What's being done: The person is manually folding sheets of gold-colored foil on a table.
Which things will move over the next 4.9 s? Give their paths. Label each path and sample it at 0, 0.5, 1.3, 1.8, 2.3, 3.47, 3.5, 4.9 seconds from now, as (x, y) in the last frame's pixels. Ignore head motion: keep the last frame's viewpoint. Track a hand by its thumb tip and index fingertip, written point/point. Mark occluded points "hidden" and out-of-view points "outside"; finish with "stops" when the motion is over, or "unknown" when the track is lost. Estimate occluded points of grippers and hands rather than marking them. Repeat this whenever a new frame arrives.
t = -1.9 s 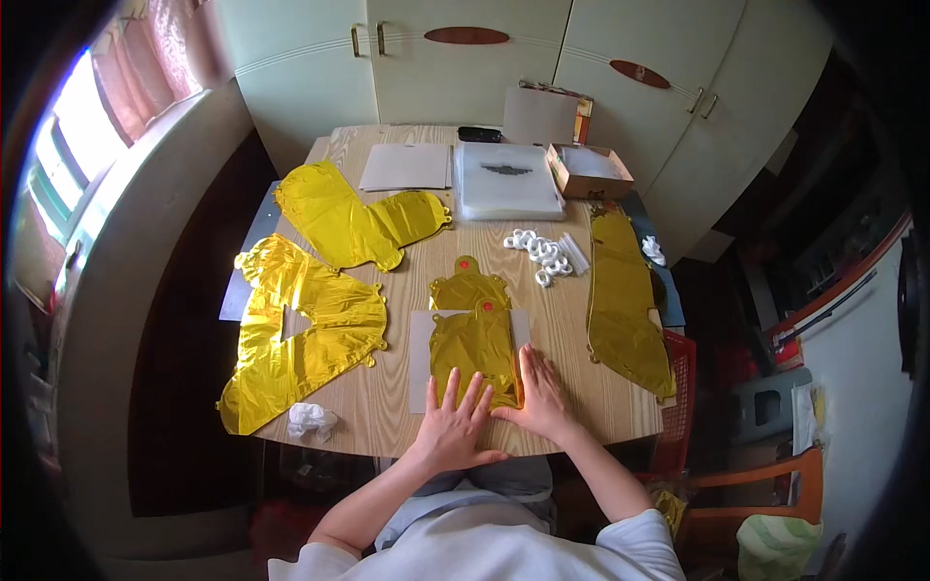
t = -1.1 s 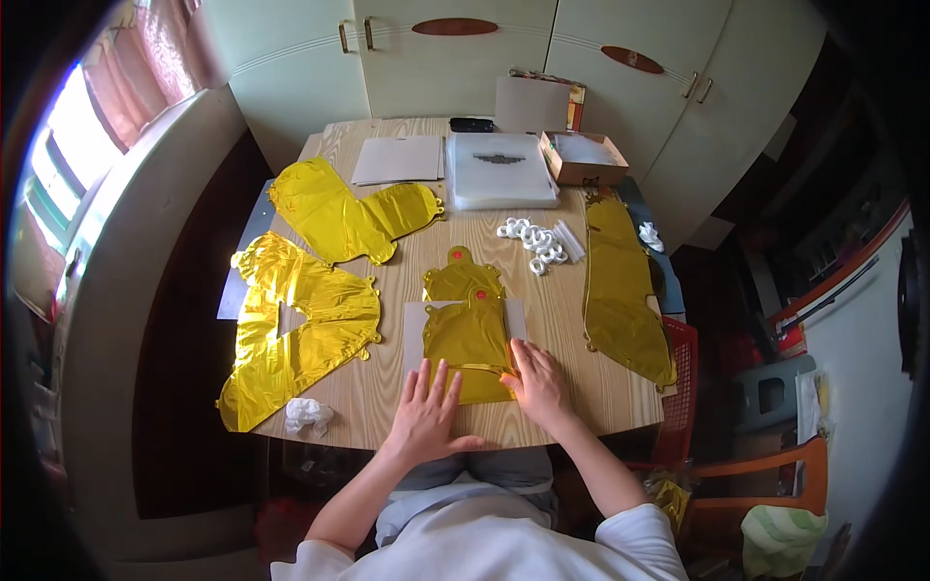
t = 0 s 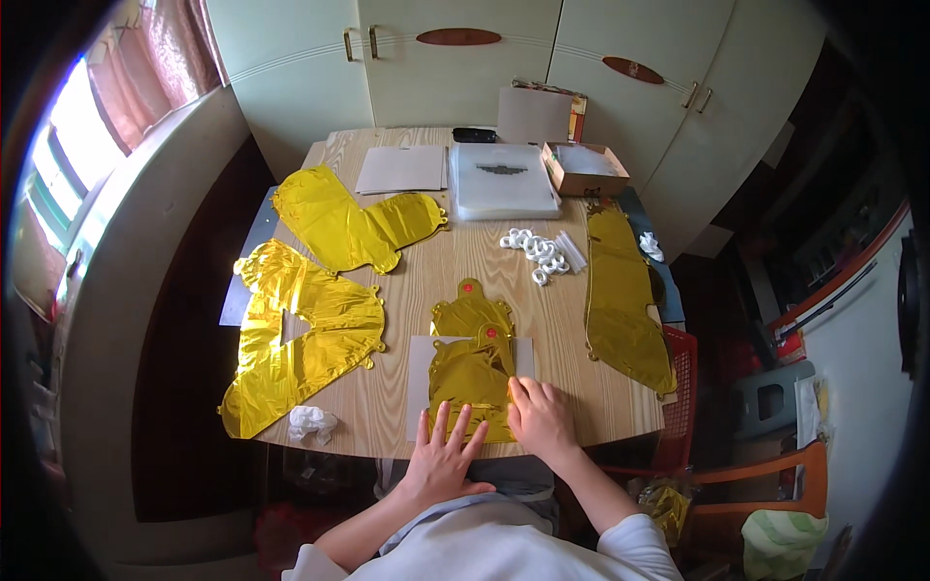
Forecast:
gray cardboard backing card: (471, 388) (472, 388) (573, 308) (563, 319) stops
right hand: (511, 409)/(513, 381) (515, 342)/(522, 332) (631, 283)/(631, 271) (479, 389)/(471, 362) (470, 381)/(473, 363) (429, 334)/(438, 332) (428, 335)/(437, 332) (424, 346)/(438, 292)

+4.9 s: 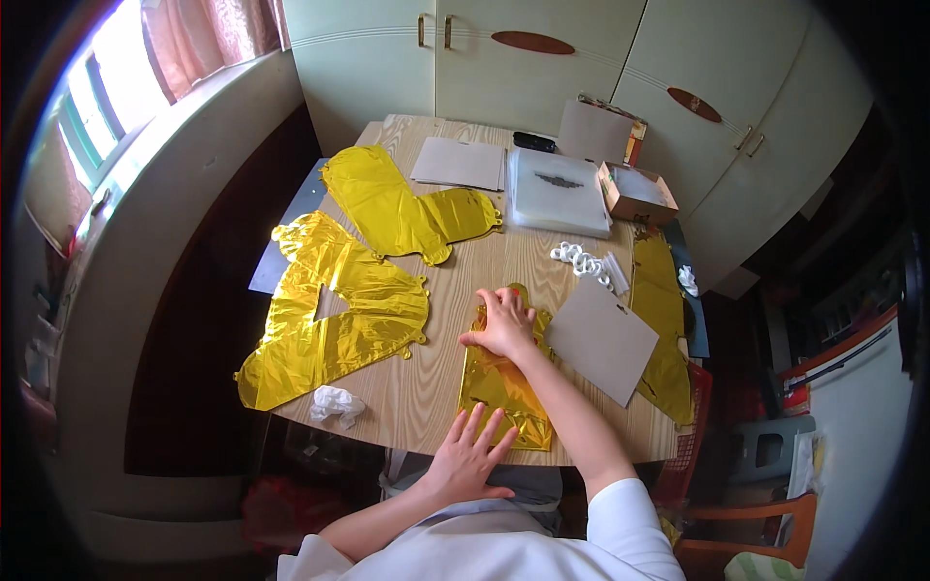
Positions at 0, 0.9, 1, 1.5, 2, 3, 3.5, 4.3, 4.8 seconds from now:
folded gold foil balloon: (504, 372) (540, 375) (544, 378) (551, 382) (536, 376) (536, 376) (536, 376) (512, 337) (504, 335)
gray cardboard backing card: (602, 338) (602, 338) (602, 338) (602, 338) (597, 341) (499, 430) (486, 429) (494, 416) (494, 416)
right hand: (461, 343)/(482, 292) (515, 465)/(518, 437) (513, 467)/(520, 437) (512, 468)/(522, 438) (558, 400)/(585, 352) (503, 479)/(494, 458) (513, 431)/(510, 404) (524, 366)/(520, 351) (517, 333)/(531, 303)

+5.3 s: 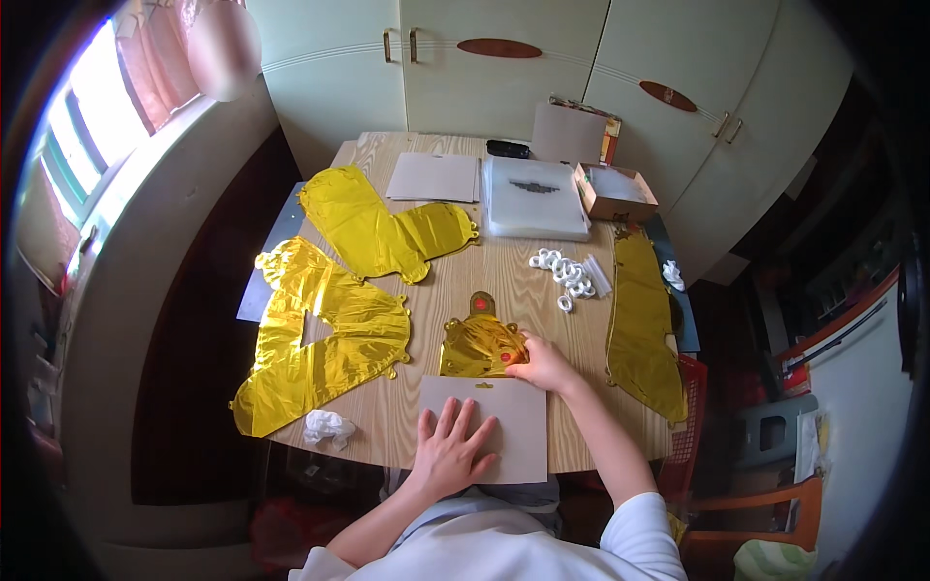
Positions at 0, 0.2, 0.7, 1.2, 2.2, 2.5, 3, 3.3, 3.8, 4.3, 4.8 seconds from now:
folded gold foil balloon: (482, 349) (483, 349) (488, 341) (495, 338) (511, 321) (507, 322) (502, 327) (500, 347) (506, 393) (503, 415) (497, 418)
left hand: (492, 457)/(492, 418) (492, 460)/(494, 421) (500, 457)/(502, 420) (490, 474)/(478, 448) (495, 432)/(489, 387) (495, 431)/(489, 386) (485, 435)/(470, 379) (464, 421)/(453, 373) (477, 404)/(492, 363) (490, 409)/(517, 376) (491, 401)/(516, 374)
right hand: (506, 365)/(512, 337) (508, 371)/(515, 345) (518, 378)/(509, 359) (520, 411)/(513, 404) (518, 434)/(513, 410) (499, 430)/(503, 390) (501, 434)/(507, 390) (503, 432)/(517, 384) (497, 437)/(520, 377) (489, 452)/(498, 409) (502, 419)/(503, 408)

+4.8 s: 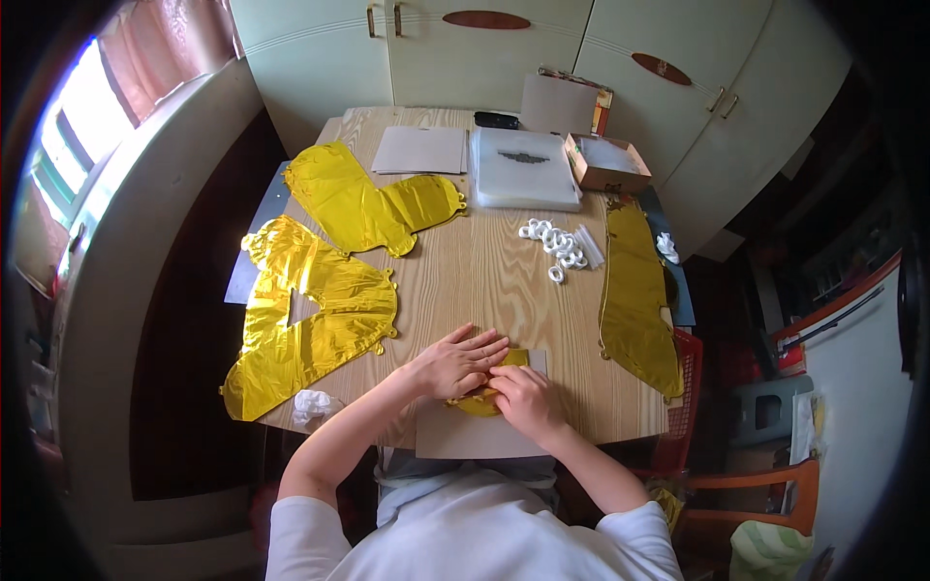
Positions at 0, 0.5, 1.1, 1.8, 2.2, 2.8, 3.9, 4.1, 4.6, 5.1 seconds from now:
folded gold foil balloon: (482, 392) (478, 390) (476, 391) (493, 384) (500, 393) (493, 406) (487, 400) (499, 402) (498, 396) (487, 409)
gray cardboard backing card: (482, 405) (482, 405) (482, 405) (481, 407) (483, 415) (488, 420) (485, 424) (487, 425) (486, 424) (628, 401)
left hand: (482, 376)/(506, 347) (480, 375)/(506, 348) (480, 375)/(506, 347) (484, 379)/(507, 347) (492, 406)/(510, 362) (496, 423)/(497, 363) (477, 398)/(479, 346) (496, 407)/(509, 362) stops
right hand: (493, 394)/(493, 382) (489, 390)/(493, 388) (484, 394)/(488, 394) (479, 439)/(491, 413) (480, 472)/(495, 426) (504, 409)/(510, 379) (500, 423)/(512, 371) (500, 420)/(511, 372) (506, 467)/(498, 454) (656, 443)/(654, 435)

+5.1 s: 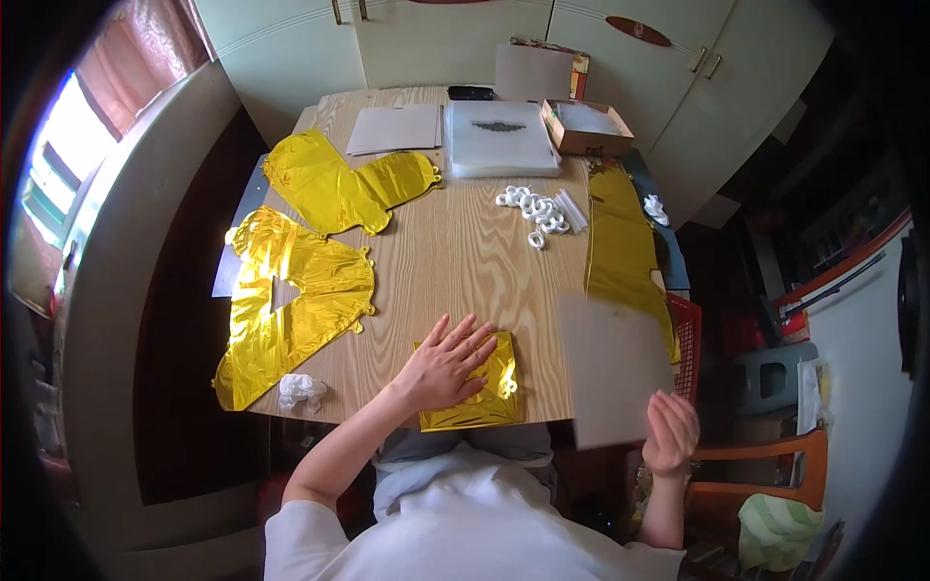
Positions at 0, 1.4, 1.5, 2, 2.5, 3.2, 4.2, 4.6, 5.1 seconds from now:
folded gold foil balloon: (474, 383) (465, 368) (462, 368) (459, 366) (462, 323) (475, 307) (470, 318) (466, 345) (466, 346)
gray cardboard backing card: (618, 369) (564, 380) (555, 390) (559, 395) (453, 411) (469, 381) stops
left hand: (485, 380)/(493, 337) (456, 384)/(478, 337) (455, 383)/(478, 336) (458, 353)/(469, 327) (458, 299)/(461, 289) (456, 309)/(461, 302) (448, 327)/(460, 313) (452, 373)/(462, 347) (455, 372)/(461, 352)
right hand: (651, 414)/(648, 405) (603, 420)/(593, 410) (599, 424)/(588, 416) (598, 435)/(588, 425) (481, 462)/(467, 446) (478, 439)/(475, 407) (464, 399)/(457, 370) (466, 401)/(459, 375) (471, 429)/(473, 406)

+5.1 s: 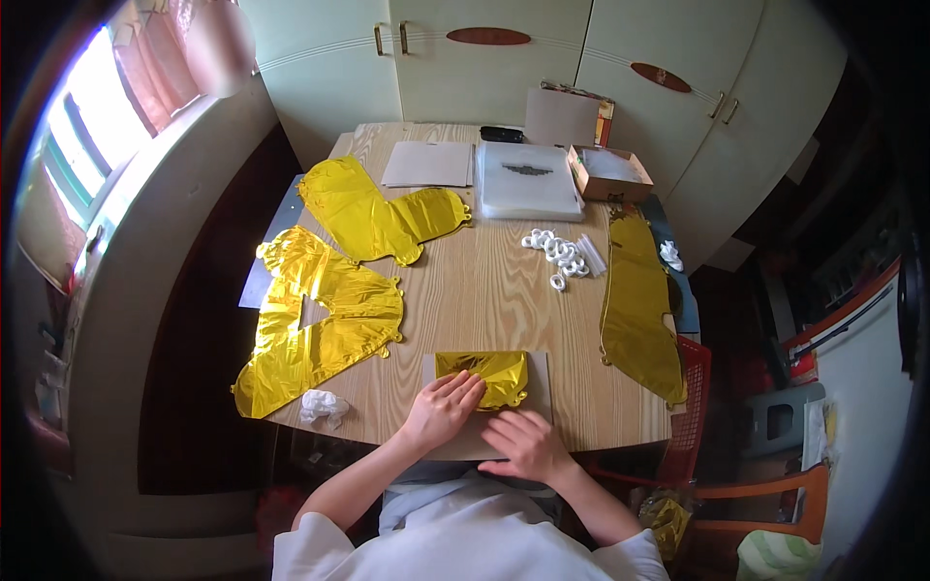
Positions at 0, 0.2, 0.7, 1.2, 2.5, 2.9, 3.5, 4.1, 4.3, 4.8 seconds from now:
left hand: (472, 401)/(479, 382) (472, 402)/(481, 383) (469, 413)/(481, 388) (473, 411)/(480, 386) (490, 394)/(474, 352) (492, 398)/(472, 352) (469, 396)/(450, 350) (458, 404)/(428, 345) (465, 370)/(447, 322) (494, 384)/(503, 344)
right hand: (484, 455)/(487, 434) (486, 460)/(485, 440) (484, 459)/(484, 440) (495, 386)/(496, 358) (500, 385)/(491, 360) (499, 387)/(491, 361) (488, 406)/(490, 361) unknown

